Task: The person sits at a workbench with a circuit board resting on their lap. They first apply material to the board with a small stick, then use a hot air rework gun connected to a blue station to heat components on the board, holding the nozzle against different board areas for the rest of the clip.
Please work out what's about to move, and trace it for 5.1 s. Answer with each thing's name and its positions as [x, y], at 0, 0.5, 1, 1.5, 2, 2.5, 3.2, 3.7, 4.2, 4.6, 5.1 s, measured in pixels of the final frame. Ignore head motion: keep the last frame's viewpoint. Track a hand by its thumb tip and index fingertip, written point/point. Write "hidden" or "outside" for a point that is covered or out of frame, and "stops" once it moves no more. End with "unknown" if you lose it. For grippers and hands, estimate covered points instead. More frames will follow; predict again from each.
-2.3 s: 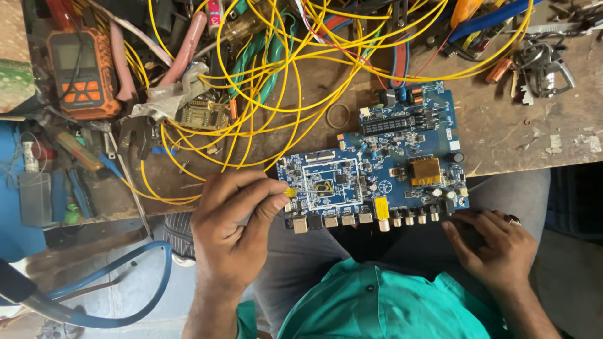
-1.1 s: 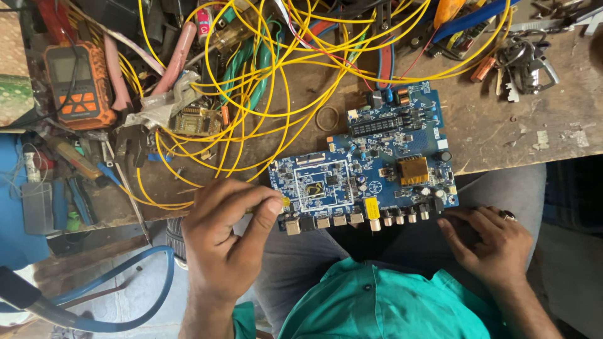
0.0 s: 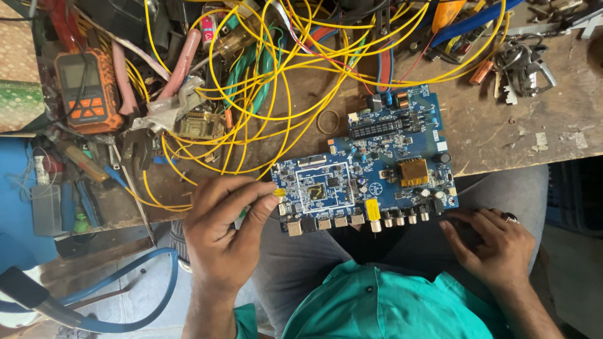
small yellow-handled screwdriver: [280, 192] [276, 192] [277, 194] [272, 197] [271, 205] [277, 206] [276, 213] [273, 212] [282, 214] [275, 212] [265, 208]
left hand: [276, 198]/[268, 186] [273, 198]/[265, 187] [275, 198]/[267, 187] [269, 200]/[263, 189] [266, 206]/[261, 195] [273, 208]/[269, 200] [274, 217]/[265, 207] [272, 222]/[263, 212] [279, 225]/[272, 215] [272, 222]/[263, 211] [265, 217]/[254, 209]

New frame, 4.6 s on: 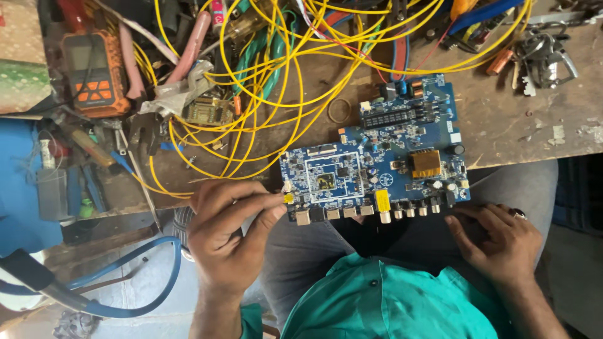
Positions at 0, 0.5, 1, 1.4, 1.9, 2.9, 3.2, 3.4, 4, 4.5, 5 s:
small yellow-handled screwdriver: [288, 199] [280, 194] [289, 202] [290, 208] [294, 213] [310, 217] [308, 216] [304, 218] [291, 218] [303, 203] [300, 203]
left hand: [285, 209]/[276, 197] [277, 204]/[267, 195] [289, 211]/[275, 207] [291, 217]/[277, 215] [300, 220]/[286, 221] [313, 224]/[301, 225] [312, 226]/[303, 224] [308, 228]/[301, 227] [294, 226]/[284, 224] [305, 213]/[297, 210] [302, 212]/[294, 209]

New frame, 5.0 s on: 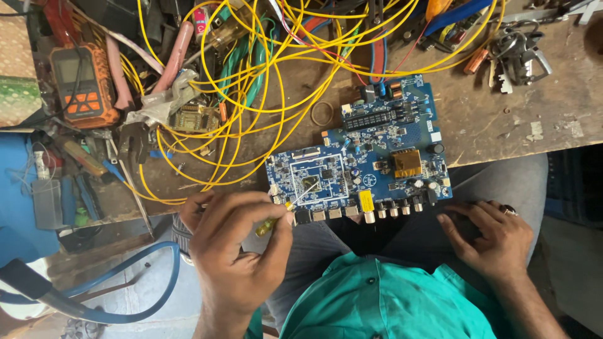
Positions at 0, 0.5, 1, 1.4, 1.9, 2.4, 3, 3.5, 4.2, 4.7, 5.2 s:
small yellow-handled screwdriver: [287, 206] [282, 203] [280, 212] [277, 204] [275, 200] [278, 217] [157, 171] [168, 148] stops
black hot air gun with blue hose: [23, 279] [23, 279] [23, 279] [23, 279] [23, 279] [23, 279] [23, 279] [23, 279] [97, 317] outside outside
left hand: [288, 215]/[280, 213] [282, 211]/[273, 210] [276, 222]/[267, 222] [274, 216]/[262, 214] [272, 210]/[262, 209] [274, 228]/[263, 225] [150, 187]/[136, 192] [33, 276]/[49, 259] outside outside outside
right hand: [443, 218]/[452, 210] [444, 218]/[452, 211] [442, 219]/[453, 212] [443, 219]/[452, 211] [442, 218]/[452, 211] [444, 220]/[453, 212] [446, 204]/[456, 194] unknown

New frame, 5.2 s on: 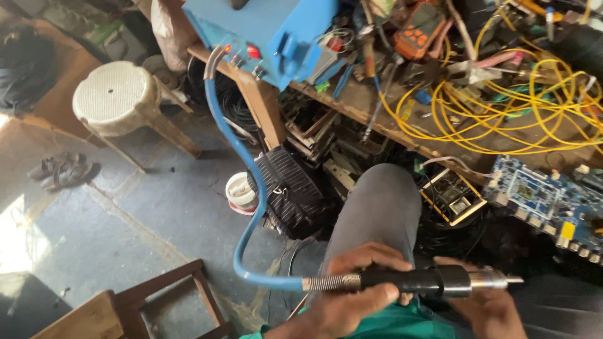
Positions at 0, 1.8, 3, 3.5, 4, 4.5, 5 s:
black hot air gun with blue hose: [419, 281] [396, 261] [364, 307] [374, 281] [379, 272] [382, 272] [388, 275]
left hand: [393, 293]/[400, 271] [329, 265]/[336, 260] [376, 321]/[378, 287] [365, 288]/[360, 257] [230, 56]/[214, 45] [223, 44]/[236, 58] [231, 49]/[237, 52]
right hand: [448, 293]/[442, 262] [424, 266]/[415, 242] [452, 257]/[442, 243] [385, 289]/[390, 246] [376, 280]/[384, 254] [380, 282]/[388, 255] [383, 282]/[391, 257]

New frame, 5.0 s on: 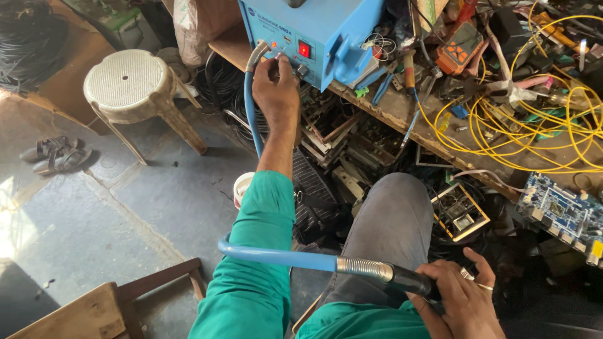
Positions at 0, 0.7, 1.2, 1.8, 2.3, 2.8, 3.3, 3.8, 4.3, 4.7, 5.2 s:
black hot air gun with blue hose: [422, 285] [463, 317] outside outside outside [542, 338] [531, 310] outside outside outside outside
left hand: [282, 48]/[285, 52] outside/[481, 301] outside outside outside/[548, 331] outside/[568, 328] outside outside outside outside outside
right hand: [413, 292]/[422, 268] [499, 336]/[503, 298] [500, 298]/[486, 306] [517, 297]/[499, 306] [519, 298]/[499, 303] outside/[563, 301] outside/[543, 289] [546, 293]/[533, 303] [548, 276]/[530, 288] [557, 278]/[533, 285] outside

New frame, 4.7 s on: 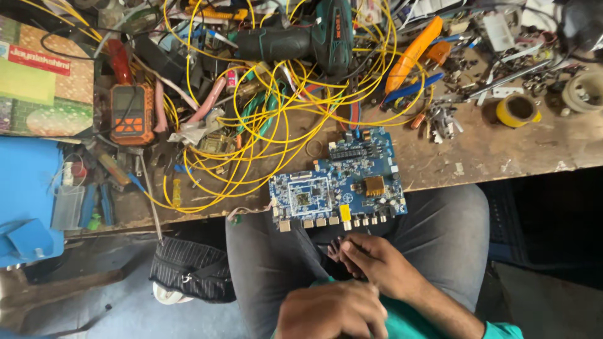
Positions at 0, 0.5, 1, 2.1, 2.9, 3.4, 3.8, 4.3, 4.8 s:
black hot air gun with blue hose: [341, 330] [335, 332] [211, 269] [290, 194] [275, 190] [279, 201] [285, 196] [284, 187] [282, 188]
left hand: [374, 332]/[358, 336] [354, 328]/[345, 336] [280, 216]/[284, 235] [324, 166]/[306, 192] [310, 162]/[300, 190] [316, 171]/[303, 196] [321, 169]/[308, 193] [320, 159]/[311, 187] [319, 161]/[310, 188]
right hand: [342, 246]/[336, 260] [418, 231]/[366, 254] [389, 268]/[370, 255] [398, 242]/[407, 238] stops

